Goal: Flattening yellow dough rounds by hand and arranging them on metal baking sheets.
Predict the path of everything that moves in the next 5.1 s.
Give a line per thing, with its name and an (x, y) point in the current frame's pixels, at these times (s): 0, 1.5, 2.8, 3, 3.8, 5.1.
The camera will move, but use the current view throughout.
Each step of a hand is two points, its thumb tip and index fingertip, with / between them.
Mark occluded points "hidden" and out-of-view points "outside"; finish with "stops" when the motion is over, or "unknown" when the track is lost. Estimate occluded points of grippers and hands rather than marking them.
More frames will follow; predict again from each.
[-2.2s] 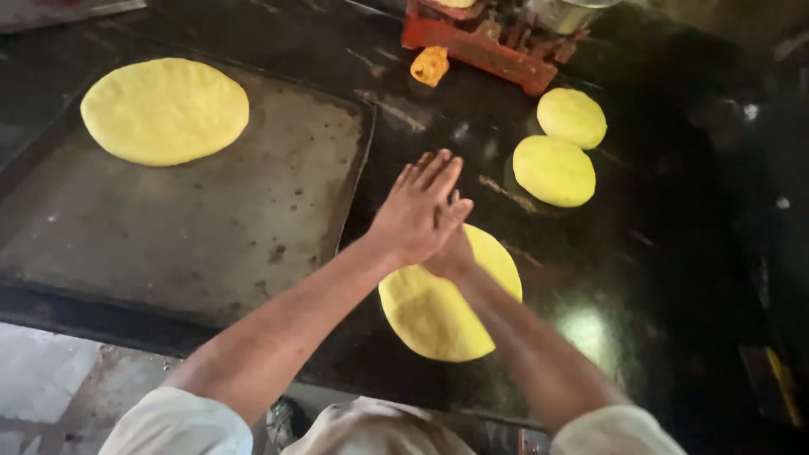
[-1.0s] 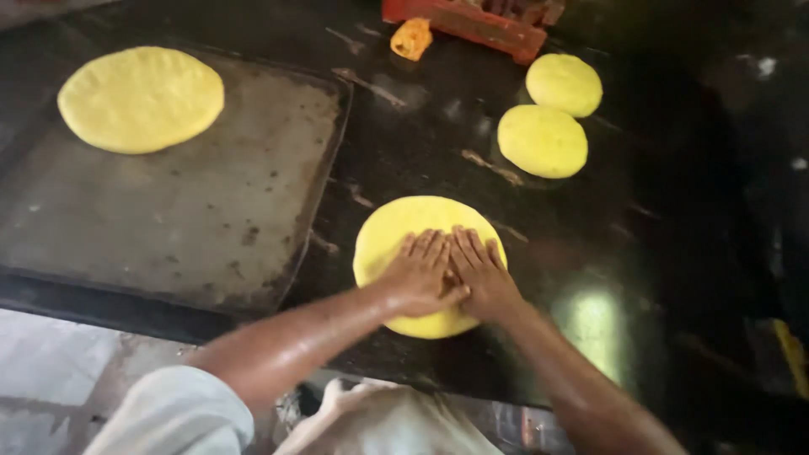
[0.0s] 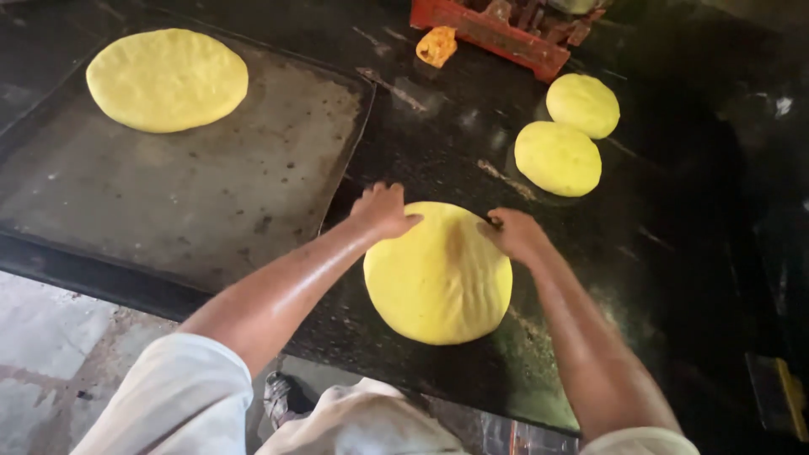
yellow dough round: (437, 273) (411, 249) (261, 203) (253, 212) (243, 201) (115, 130)
yellow dough round: (167, 80) (167, 80) (167, 80) (167, 80) (167, 80) outside
metal baking sheet: (180, 162) (180, 162) (180, 162) (180, 162) (155, 162) (11, 95)
left hand: (424, 222)/(399, 199) (325, 251)/(333, 205) (210, 204)/(196, 164) (196, 201)/(181, 169) (137, 226)/(87, 192) (37, 180)/outside
right hand: (479, 227)/(491, 215) (460, 232)/(452, 194) (259, 180)/(259, 140) (227, 161)/(221, 121) (242, 224)/(235, 185) (177, 151)/(159, 115)

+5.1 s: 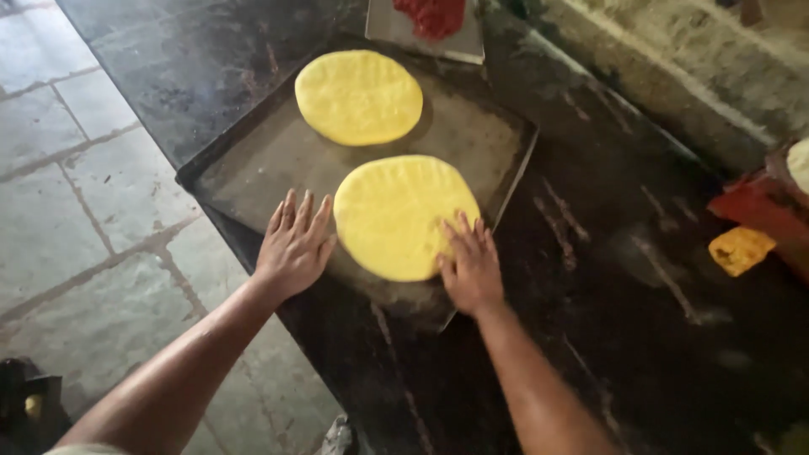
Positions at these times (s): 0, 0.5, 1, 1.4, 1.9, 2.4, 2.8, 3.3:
yellow dough round: (406, 217) (412, 246) (466, 279) (478, 221) (484, 170) (498, 120) stops
yellow dough round: (359, 97) (363, 120) (473, 149) (484, 108) (474, 66) (491, 35) stops
metal baking sheet: (360, 171) (363, 199) (456, 230) (471, 180) (468, 124) (475, 76) (482, 93) (482, 93)
left hand: (331, 236)/(325, 193) (333, 273)/(326, 223) (382, 263)/(395, 226) (407, 206)/(411, 172) (415, 163)/(417, 134) (438, 103)/(438, 76) (407, 233)/(401, 191) outside
right hand: (441, 255)/(445, 219) (445, 289)/(452, 250) (477, 336)/(500, 303) (484, 270)/(504, 240) (514, 206)/(539, 179) (560, 431)/(564, 409) (541, 443)/(537, 422) outside

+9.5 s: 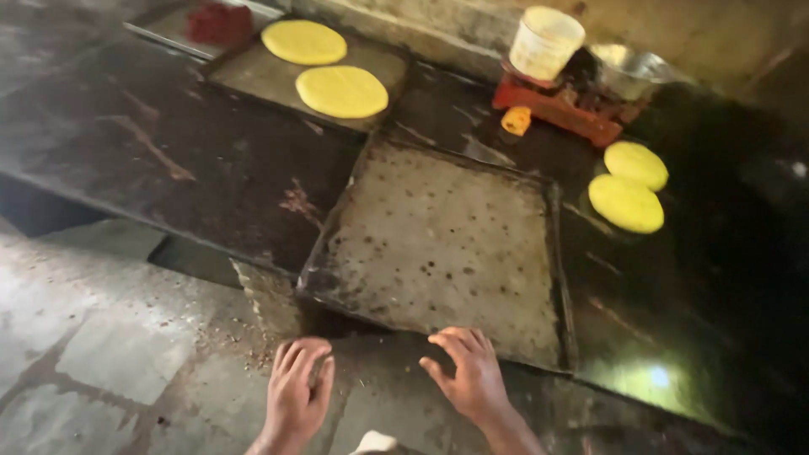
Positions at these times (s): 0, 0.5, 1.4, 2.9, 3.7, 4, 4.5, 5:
spotted metal baking sheet: (442, 250) (443, 228) (433, 237) stops
yellow dough round: (626, 203) (626, 203) (626, 203) (652, 209) (667, 324) (680, 327) (672, 330) (666, 328)
left hand: (327, 356)/(323, 344) (384, 310)/(379, 280) (589, 315)/(585, 293) (622, 306)/(609, 282) (643, 303)/(618, 289) (615, 295)/(592, 272) (529, 309)/(508, 283) (531, 323)/(513, 294)
right hand: (428, 362)/(437, 340) (505, 359)/(515, 347) (681, 345)/(704, 329) (690, 207)/(679, 190) (675, 310)/(680, 283) (703, 274)/(721, 248) (643, 313)/(650, 287) (641, 270)/(630, 261)

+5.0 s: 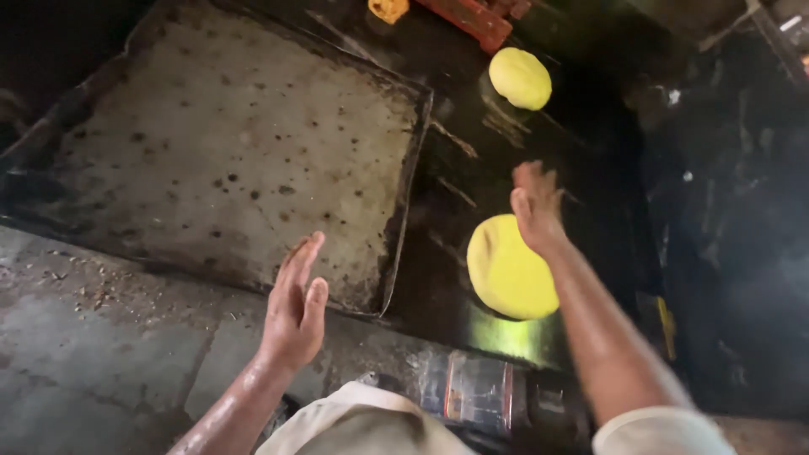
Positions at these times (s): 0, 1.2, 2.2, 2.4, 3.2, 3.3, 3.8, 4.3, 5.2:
yellow dough round: (516, 267) (516, 265) (525, 273) (531, 279) (521, 269) (516, 278) (535, 267) (525, 273) (531, 276)
left hand: (321, 277)/(312, 237) (403, 261)/(398, 227) (411, 268)/(408, 235) (421, 272)/(420, 238) (500, 253)/(495, 216) (517, 241)/(514, 204) (585, 216)/(577, 180) (577, 246)/(568, 210) (550, 331)/(534, 285)
right hand: (499, 204)/(494, 193) (522, 218)/(533, 198) (499, 260)/(512, 230) (507, 236)/(521, 207) (473, 223)/(479, 192) (482, 215)/(485, 187) (512, 223)/(522, 193) (529, 253)/(537, 225) (532, 315)/(539, 283)

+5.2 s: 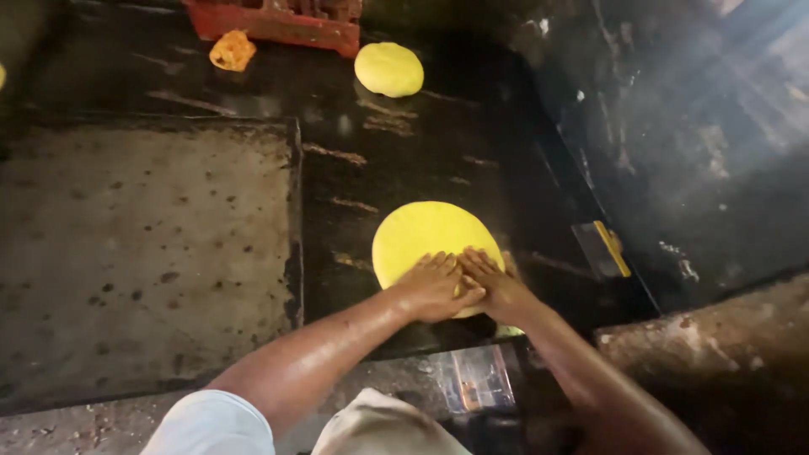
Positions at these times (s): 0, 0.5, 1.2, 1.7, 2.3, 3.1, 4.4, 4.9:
left hand: (479, 304)/(457, 263) (451, 340)/(435, 290) (425, 304)/(410, 255) (376, 281)/(368, 250) (362, 277)/(355, 246) (414, 223)/(404, 192) (339, 277)/(316, 253) (451, 209)/(427, 172)
right hand: (466, 292)/(464, 258) (448, 336)/(449, 296) (433, 193)/(440, 176) (394, 195)/(398, 163) (377, 248)/(380, 204) (392, 274)/(396, 236) (369, 286)/(361, 245) (415, 232)/(409, 195)

